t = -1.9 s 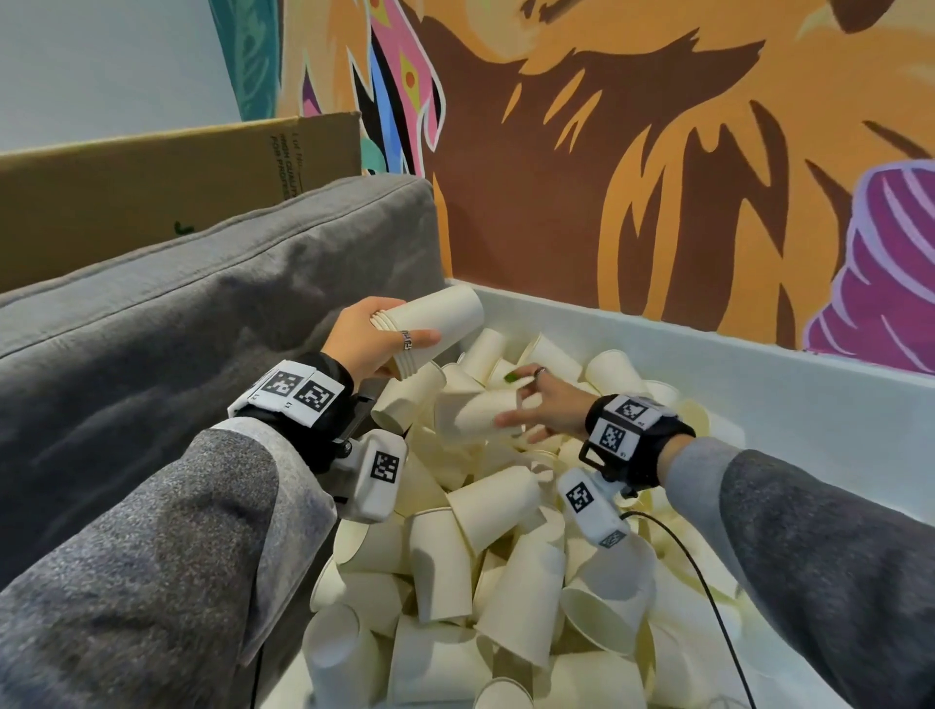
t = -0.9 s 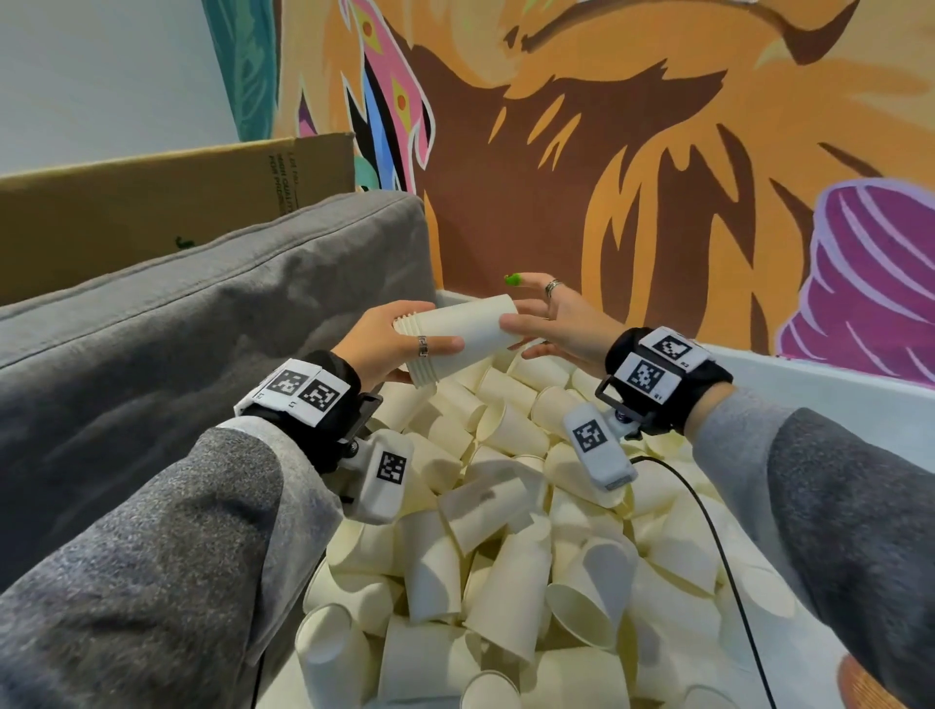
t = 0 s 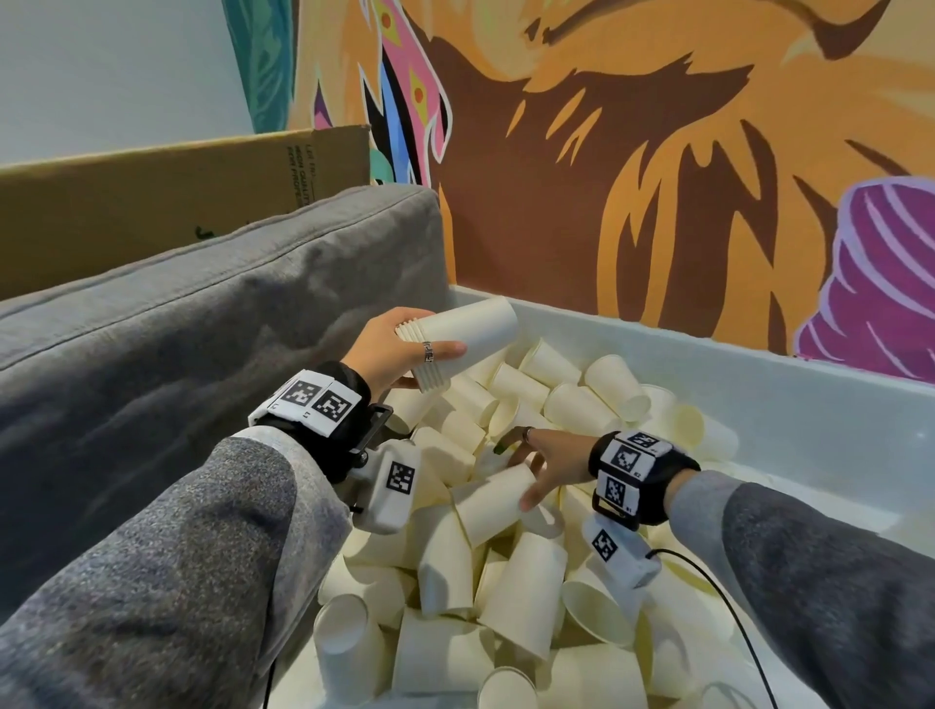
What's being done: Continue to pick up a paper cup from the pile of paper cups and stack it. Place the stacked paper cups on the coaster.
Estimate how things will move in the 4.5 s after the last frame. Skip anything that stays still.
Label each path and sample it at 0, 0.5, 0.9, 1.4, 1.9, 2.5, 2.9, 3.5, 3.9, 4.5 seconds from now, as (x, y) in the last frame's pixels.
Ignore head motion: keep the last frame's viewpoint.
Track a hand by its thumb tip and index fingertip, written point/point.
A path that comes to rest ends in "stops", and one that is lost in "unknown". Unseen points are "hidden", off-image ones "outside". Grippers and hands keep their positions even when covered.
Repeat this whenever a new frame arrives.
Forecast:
stack of white paper cups: (459, 338) (462, 329) (463, 329) (471, 321) (542, 346) (776, 322) outside outside outside hidden
white paper cup: (494, 503) (492, 511) (503, 486) (592, 309) hidden hidden hidden hidden hidden hidden
left hand: (463, 341)/(442, 317) (468, 334)/(447, 308) (469, 333)/(446, 308) (476, 323)/(455, 304) (529, 345)/(521, 319) (765, 374)/(728, 338) outside outside outside/(932, 665) (885, 614)/(810, 552)
right hand: (516, 505)/(507, 455) (515, 524)/(491, 455) (520, 489)/(504, 423) (602, 323)/(619, 278) (582, 330)/(595, 282) (839, 276)/(860, 240) outside outside outside (885, 563)/(876, 519)

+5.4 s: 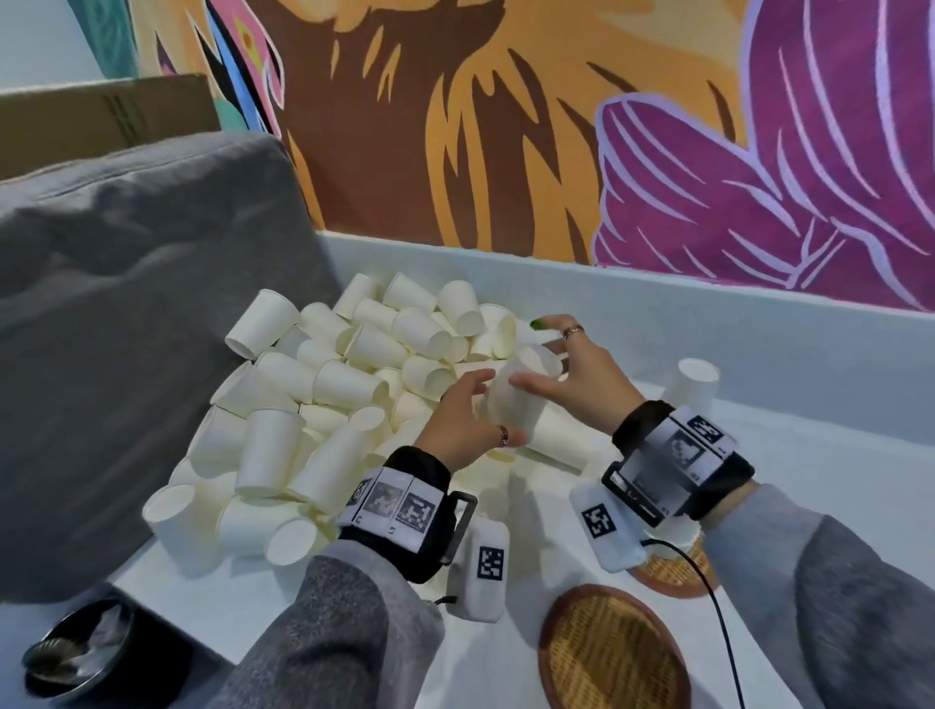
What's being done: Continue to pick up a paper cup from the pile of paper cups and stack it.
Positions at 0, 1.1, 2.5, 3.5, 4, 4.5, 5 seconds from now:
stack of white paper cups: (522, 387) (317, 296) (328, 287) (300, 297) (303, 293) (307, 300) (314, 282)
white paper cup: hidden (374, 438) (374, 438) (374, 438) (360, 318) (270, 217) hidden
left hand: (524, 433)/(495, 370) (342, 314)/(325, 289) (343, 306)/(331, 262) (316, 312)/(302, 285) (323, 311)/(300, 283) (328, 311)/(312, 281) (329, 310)/(312, 286)
right hand: (509, 374)/(532, 324) (493, 383)/(542, 356) (339, 238)/(351, 220) (424, 413)/(427, 400) (435, 304)/(433, 285) (377, 201)/(378, 180) (368, 233)/(373, 231)

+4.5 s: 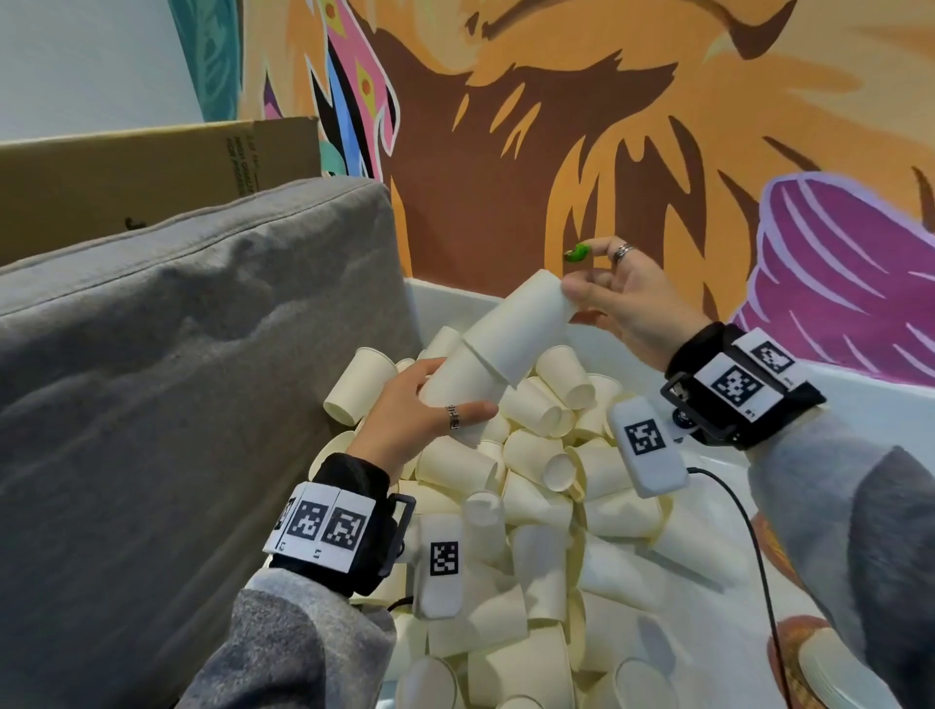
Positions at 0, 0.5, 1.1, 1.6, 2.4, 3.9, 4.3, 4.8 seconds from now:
stack of white paper cups: (462, 386) (467, 364) (439, 362) (437, 369) (425, 379) (311, 342) (330, 311) (365, 289)
white paper cup: (564, 376) (564, 376) (564, 376) (524, 347) (473, 329) hidden hidden hidden
white paper cup: (359, 386) (359, 386) (359, 386) (359, 386) (359, 386) hidden (413, 286) (435, 307)
left hand: (493, 405)/(462, 361) (490, 402)/(456, 364) (459, 391)/(429, 365) (466, 397)/(427, 367) (456, 409)/(418, 353) (328, 363)/(300, 334) (345, 330)/(327, 313) (366, 305)/(381, 298)
right hand: (562, 283)/(569, 260) (534, 314)/(536, 309) (520, 421)/(552, 378) (533, 373)/(557, 333) (518, 325)/(501, 281) (369, 346)/(372, 350) (407, 250)/(440, 260) (419, 289)/(444, 278)

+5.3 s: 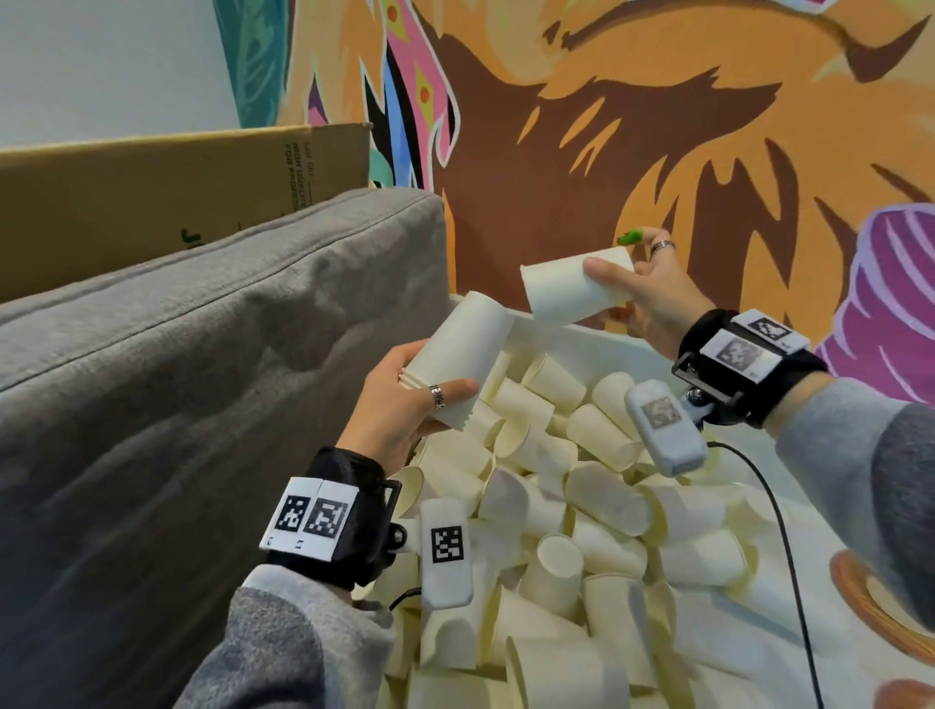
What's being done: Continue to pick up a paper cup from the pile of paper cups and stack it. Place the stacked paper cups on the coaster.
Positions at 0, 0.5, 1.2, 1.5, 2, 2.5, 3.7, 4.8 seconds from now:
stack of white paper cups: (459, 355) (482, 353) (445, 353) (438, 340) (430, 304) (444, 307) outside outside
white paper cup: (535, 449) (535, 449) (527, 446) (520, 415) (491, 338) (517, 332) outside hidden
left hand: (475, 383)/(446, 342) (493, 369)/(462, 340) (454, 366)/(426, 344) (444, 345)/(420, 338) (429, 310)/(433, 319) (449, 315)/(441, 321) outside/(865, 432) outside
right hand: (587, 261)/(622, 240) (525, 283)/(524, 285) (536, 441)/(509, 421) (523, 394)/(514, 378) (516, 318)/(528, 291) (485, 324)/(552, 261) outside outside

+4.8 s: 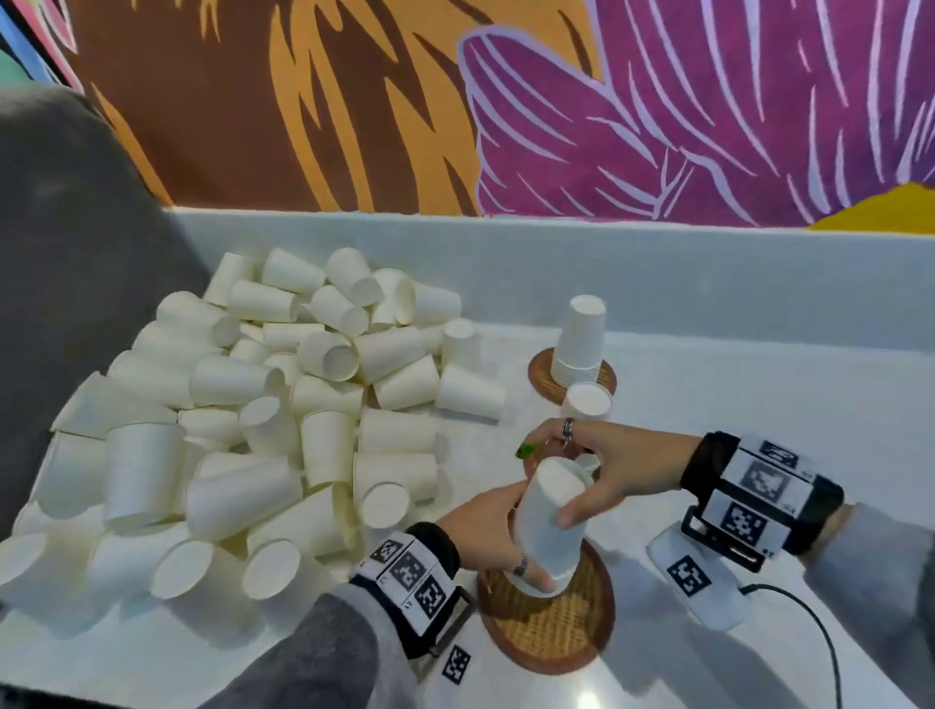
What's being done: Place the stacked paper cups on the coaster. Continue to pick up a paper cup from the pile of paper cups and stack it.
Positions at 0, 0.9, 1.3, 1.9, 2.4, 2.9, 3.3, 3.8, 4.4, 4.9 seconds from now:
stack of white paper cups: (549, 523) (550, 562) (550, 562) (550, 562) (550, 562) (550, 562) (550, 562) (550, 562) hidden hidden
stack of white paper cups: hidden hidden hidden (309, 353) (322, 354) (240, 250) (193, 236) (201, 274) (200, 278) (182, 265)
white paper cup: hidden hidden hidden hidden hidden hidden hidden (411, 299) (416, 266) (204, 167)
left hand: (560, 581)/(562, 501) (528, 581)/(533, 496) (427, 405)/(421, 351) (175, 282)/(178, 266) (187, 309)/(192, 295) (190, 244)/(172, 242) (194, 215)/(186, 223) (208, 251)/(189, 243) (220, 264)/(187, 233) (213, 278)/(186, 232)
right hand: (543, 518)/(515, 445) (510, 484)/(492, 441) (431, 255)/(431, 249) (292, 334)/(306, 311) (309, 366)/(313, 308) (241, 248)/(268, 210) (258, 187)/(264, 208) (397, 296)/(422, 274) (428, 262)/(428, 235) (240, 155)/(223, 119)

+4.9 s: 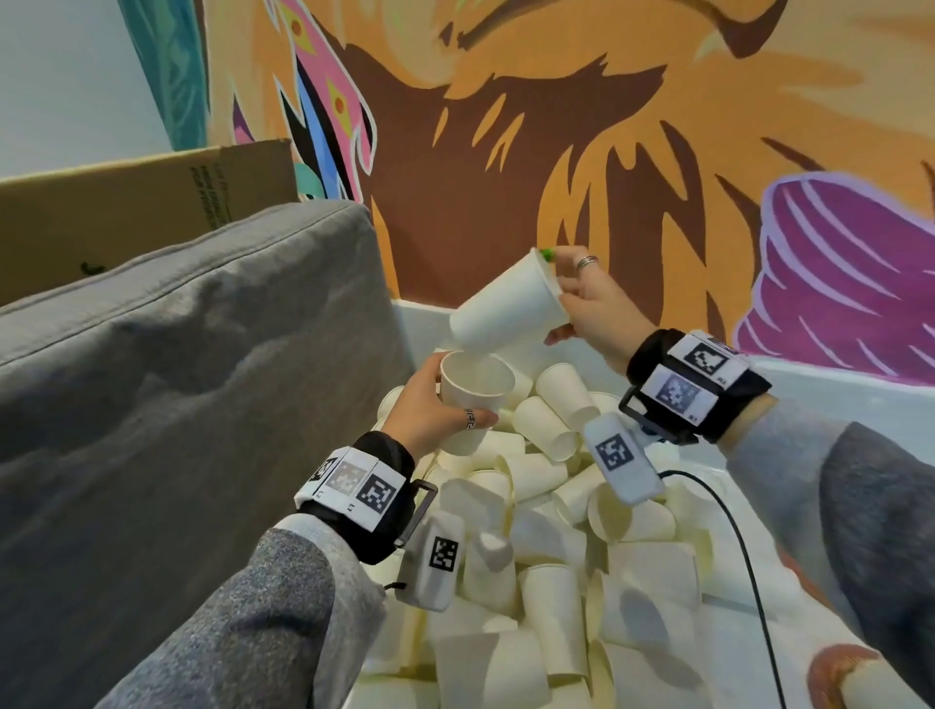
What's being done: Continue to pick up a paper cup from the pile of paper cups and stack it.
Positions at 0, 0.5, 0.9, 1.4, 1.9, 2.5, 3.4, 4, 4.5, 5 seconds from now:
stack of white paper cups: (472, 399) (459, 388) (445, 389) (445, 394) (436, 393) (435, 386) (405, 391) (384, 375) stops
white paper cup: (510, 304) (467, 368) hidden hidden hidden hidden hidden hidden hidden hidden
white paper cup: (567, 395) (567, 395) (567, 395) (561, 395) (542, 400) (526, 322) (396, 331) hidden hidden hidden
white paper cup: hidden hidden (501, 376) (501, 376) (501, 376) (501, 376) (501, 376) (501, 376) (500, 371) (399, 277)
left hand: (494, 414)/(468, 359) (484, 415)/(456, 363) (468, 408)/(439, 363) (469, 412)/(438, 367) (461, 410)/(430, 368) (460, 404)/(430, 361) (439, 397)/(405, 352) (412, 390)/(380, 353) (411, 387)/(376, 347) (418, 385)/(381, 345)
right hand: (548, 296)/(537, 260) (470, 333)/(453, 320) (553, 394)/(576, 367) (554, 412)/(592, 363) (540, 424)/(567, 374) (520, 352)/(552, 295) (408, 331)/(395, 318) (496, 375)/(485, 362) (520, 359)/(490, 348) (443, 250)/(425, 247)

